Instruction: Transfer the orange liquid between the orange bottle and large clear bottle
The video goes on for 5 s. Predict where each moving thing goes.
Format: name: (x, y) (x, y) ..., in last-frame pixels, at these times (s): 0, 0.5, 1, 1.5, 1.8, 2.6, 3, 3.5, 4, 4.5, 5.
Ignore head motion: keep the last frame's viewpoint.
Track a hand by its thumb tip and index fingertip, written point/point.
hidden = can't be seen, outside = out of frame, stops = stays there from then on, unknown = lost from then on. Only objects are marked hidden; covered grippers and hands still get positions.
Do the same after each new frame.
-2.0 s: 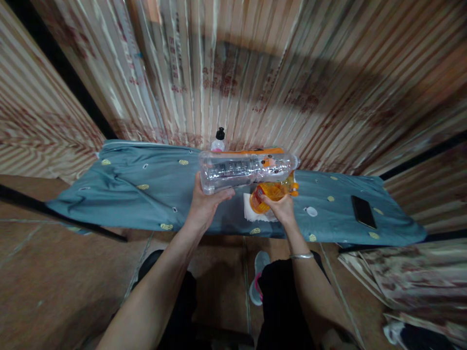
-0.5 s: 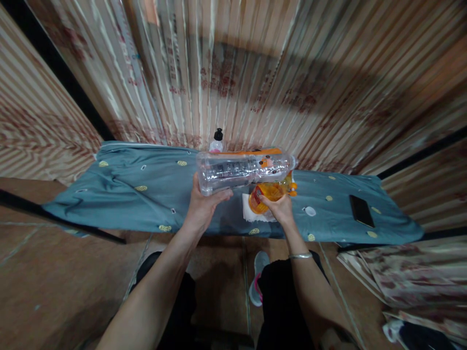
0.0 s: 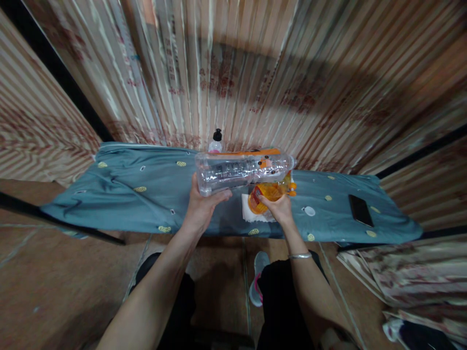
left hand: (232, 193)/(212, 174) (232, 193)/(213, 174) (232, 193)/(212, 175) (231, 193)/(212, 175) (232, 193)/(212, 174) (229, 194)/(209, 173) (228, 194)/(209, 173) (227, 195)/(204, 168) stops

